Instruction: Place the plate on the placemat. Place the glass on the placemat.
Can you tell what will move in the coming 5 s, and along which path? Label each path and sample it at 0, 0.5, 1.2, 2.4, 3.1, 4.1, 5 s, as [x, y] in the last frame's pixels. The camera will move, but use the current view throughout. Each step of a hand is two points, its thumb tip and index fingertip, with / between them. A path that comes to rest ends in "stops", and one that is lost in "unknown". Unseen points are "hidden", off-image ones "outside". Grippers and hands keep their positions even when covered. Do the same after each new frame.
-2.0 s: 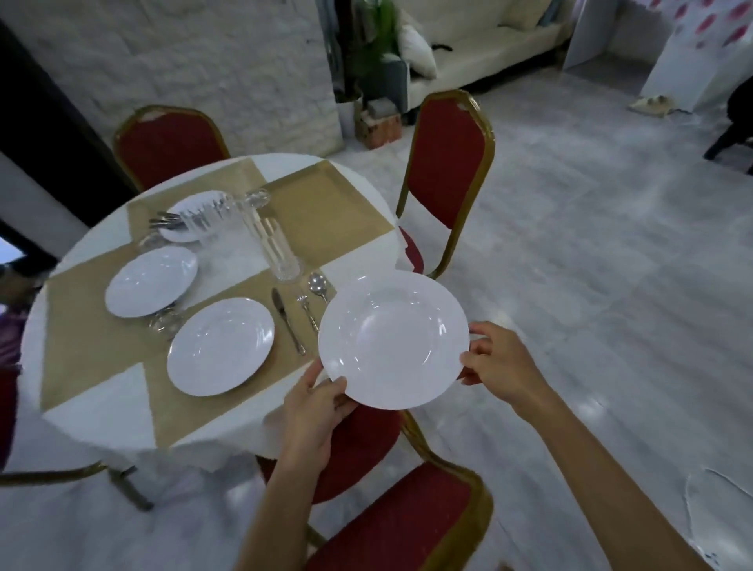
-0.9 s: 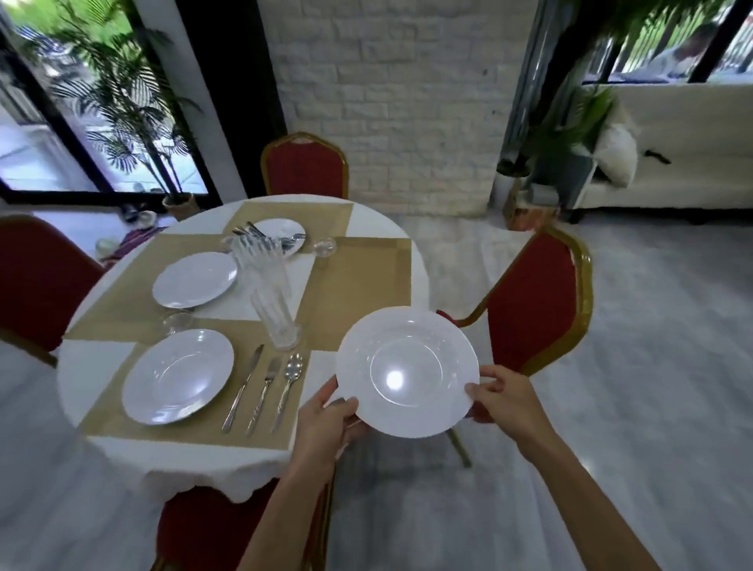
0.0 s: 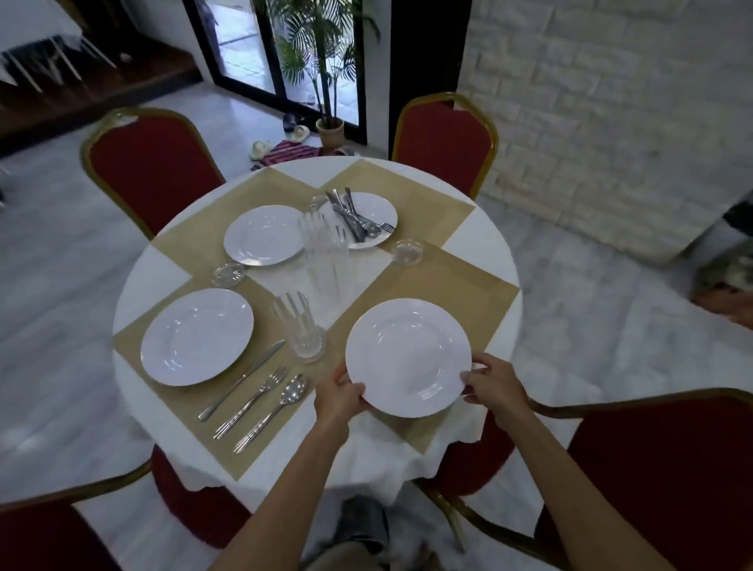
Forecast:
white dinner plate: [408, 357] [412, 355] [417, 360] [409, 377] stops
clear drinking glass: [333, 266] [333, 266] [333, 266] [333, 266] [323, 275] [405, 229] [403, 235]
left hand: [361, 395]/[353, 363] [360, 366]/[359, 340] [356, 360]/[361, 339] [342, 270]/[342, 264] [350, 295]/[353, 294] [368, 261]/[373, 258] [359, 255]/[362, 253]
right hand: [463, 376]/[463, 356] [452, 362]/[453, 344] [450, 360]/[450, 344] [339, 238]/[323, 214] [339, 263]/[308, 246] [406, 221]/[404, 196] [368, 195]/[372, 194]

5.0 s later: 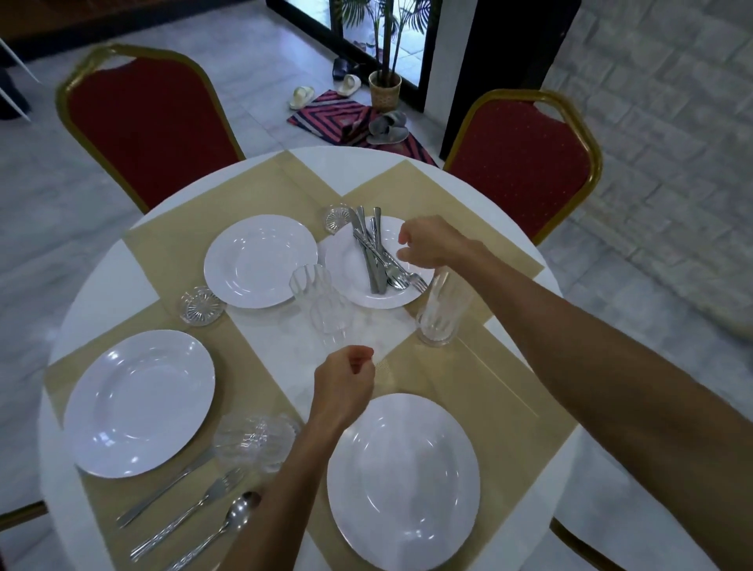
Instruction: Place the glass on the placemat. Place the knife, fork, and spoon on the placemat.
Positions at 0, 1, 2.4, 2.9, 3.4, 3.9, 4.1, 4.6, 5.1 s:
left hand: [364, 359]/[370, 347] [358, 370]/[361, 359] [361, 242]/[359, 243] [370, 252]/[366, 256] [374, 245]/[375, 244] [366, 252]/[368, 248] [365, 260]/[364, 255] [364, 256]/[361, 256] [359, 254]/[360, 254]
right hand: [398, 253]/[405, 248] [379, 256]/[383, 249] [385, 254]/[390, 252] [390, 250]/[395, 251] [400, 250]/[404, 246] [387, 258]/[391, 255] [384, 257]/[388, 247] [382, 262]/[387, 248] [392, 259]/[398, 256]

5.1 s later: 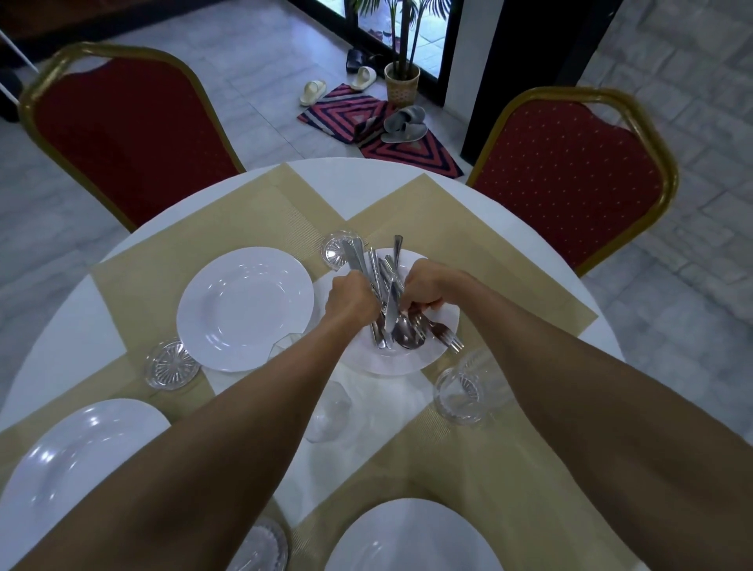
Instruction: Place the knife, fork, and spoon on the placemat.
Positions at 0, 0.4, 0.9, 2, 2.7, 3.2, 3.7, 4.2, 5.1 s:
silver table knife: [394, 285] [394, 285] [394, 285] [468, 268] hidden hidden hidden hidden outside
silver fork: hidden hidden [445, 291] [494, 238] [548, 496] outside outside outside [609, 557]
silver spoon: hidden [432, 314] [440, 296] [479, 249] [510, 472] outside outside outside [503, 570]
left hand: [364, 300]/[365, 299] [373, 305]/[377, 304] [382, 296]/[388, 298] [430, 254]/[419, 255] [463, 471]/[463, 475] outside outside outside outside
right hand: [405, 309]/[412, 306] [427, 312]/[442, 311] [436, 293]/[441, 300] [478, 244]/[478, 251] [520, 457]/[519, 466] outside outside outside [583, 537]/[578, 531]

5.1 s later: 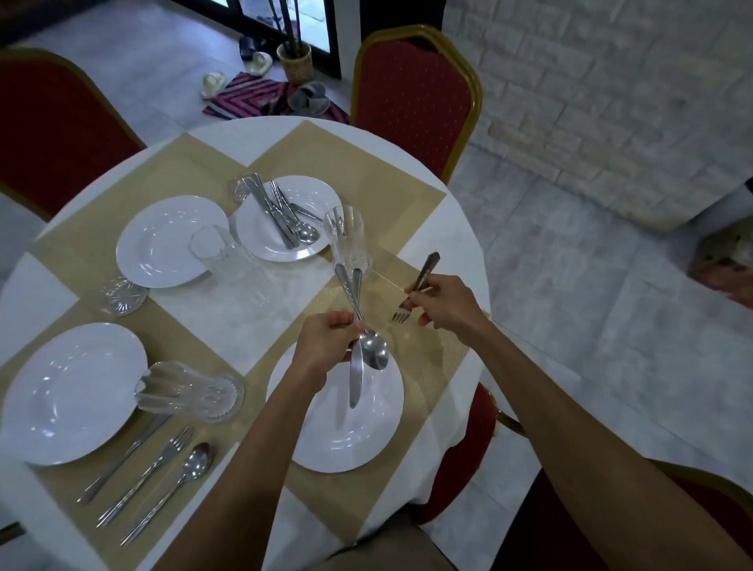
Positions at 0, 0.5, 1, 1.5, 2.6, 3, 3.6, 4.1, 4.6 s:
silver table knife: [356, 344] [356, 343] [360, 344] [363, 347] [377, 356] [368, 342] [348, 349] [365, 333] [370, 330]
silver fork: [415, 288] [404, 314] stops
silver spoon: [361, 318] [361, 320] [365, 321] [367, 323] [383, 332] [389, 317] [405, 283] [411, 284] [419, 290]
left hand: [363, 323]/[365, 324] [363, 325]/[366, 328] [367, 323]/[369, 325] [370, 326]/[371, 326] [384, 339]/[385, 338] [374, 326]/[376, 332] [352, 332]/[356, 336] [369, 318]/[370, 321] [374, 316]/[375, 320]
right hand: [412, 294]/[409, 292] [410, 311]/[391, 306] [405, 314]/[402, 309] [403, 313]/[406, 314] [383, 333]/[364, 325] [395, 308]/[389, 306] [429, 286]/[426, 286] [418, 284]/[425, 287] [411, 312]/[418, 315]

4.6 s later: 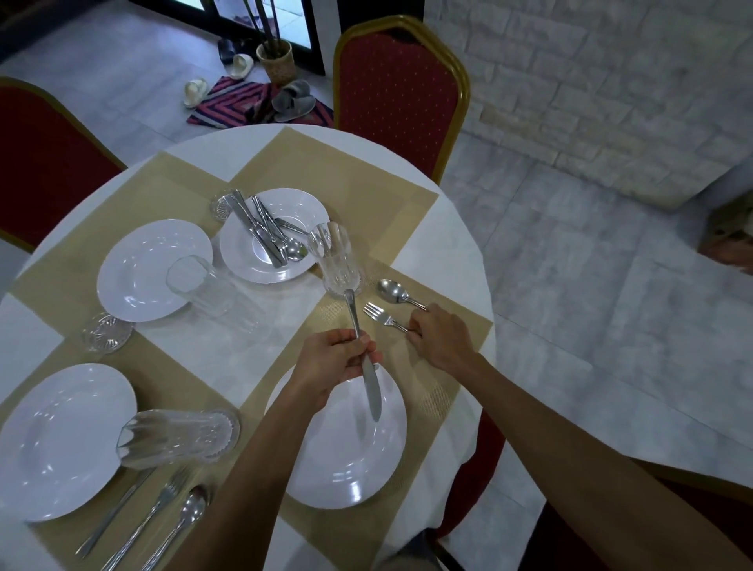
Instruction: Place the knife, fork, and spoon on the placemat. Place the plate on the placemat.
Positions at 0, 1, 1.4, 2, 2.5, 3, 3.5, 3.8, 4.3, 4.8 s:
silver table knife: [365, 356] [408, 346] [389, 350] [400, 359] [399, 359] [401, 359] [391, 355] stops
left hand: [367, 341]/[369, 345] [397, 330]/[402, 333] [400, 370]/[407, 363] [404, 359]/[406, 356] [406, 358]/[407, 353] [416, 368]/[413, 368] [359, 368]/[361, 360] [311, 386]/[313, 375] [273, 426]/[273, 409] [322, 516]/[328, 492]
right hand: [408, 328]/[416, 329] [438, 354]/[433, 361] [426, 364]/[430, 371] [429, 371]/[433, 368] [427, 371]/[435, 369] [426, 371]/[433, 369] [394, 347]/[393, 345] [343, 356]/[343, 354] [305, 394]/[302, 387] [350, 500]/[349, 487]

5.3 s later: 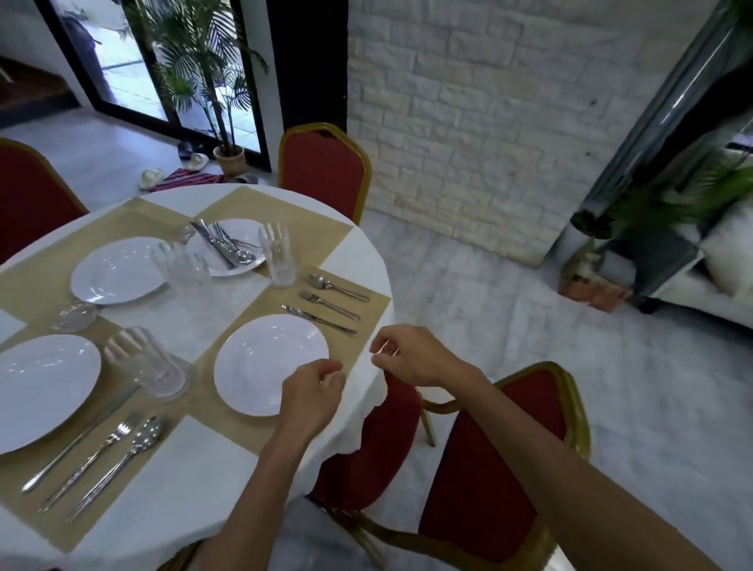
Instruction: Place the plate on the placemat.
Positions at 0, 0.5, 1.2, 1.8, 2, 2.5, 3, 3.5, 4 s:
left hand: [340, 370]/[340, 362] [500, 350]/[491, 342] [509, 277]/[499, 275] [442, 212]/[431, 210] [410, 204]/[399, 204] [360, 196]/[351, 198] [271, 206]/[263, 205] [225, 214]/[217, 216] [192, 205]/[189, 209]
right hand: [374, 356]/[372, 354] [537, 336]/[532, 336] [534, 259]/[529, 263] [452, 191]/[449, 195] [420, 179]/[419, 184] [363, 176]/[363, 180] [282, 187]/[283, 190] [233, 196]/[230, 200] [203, 204]/[199, 207]

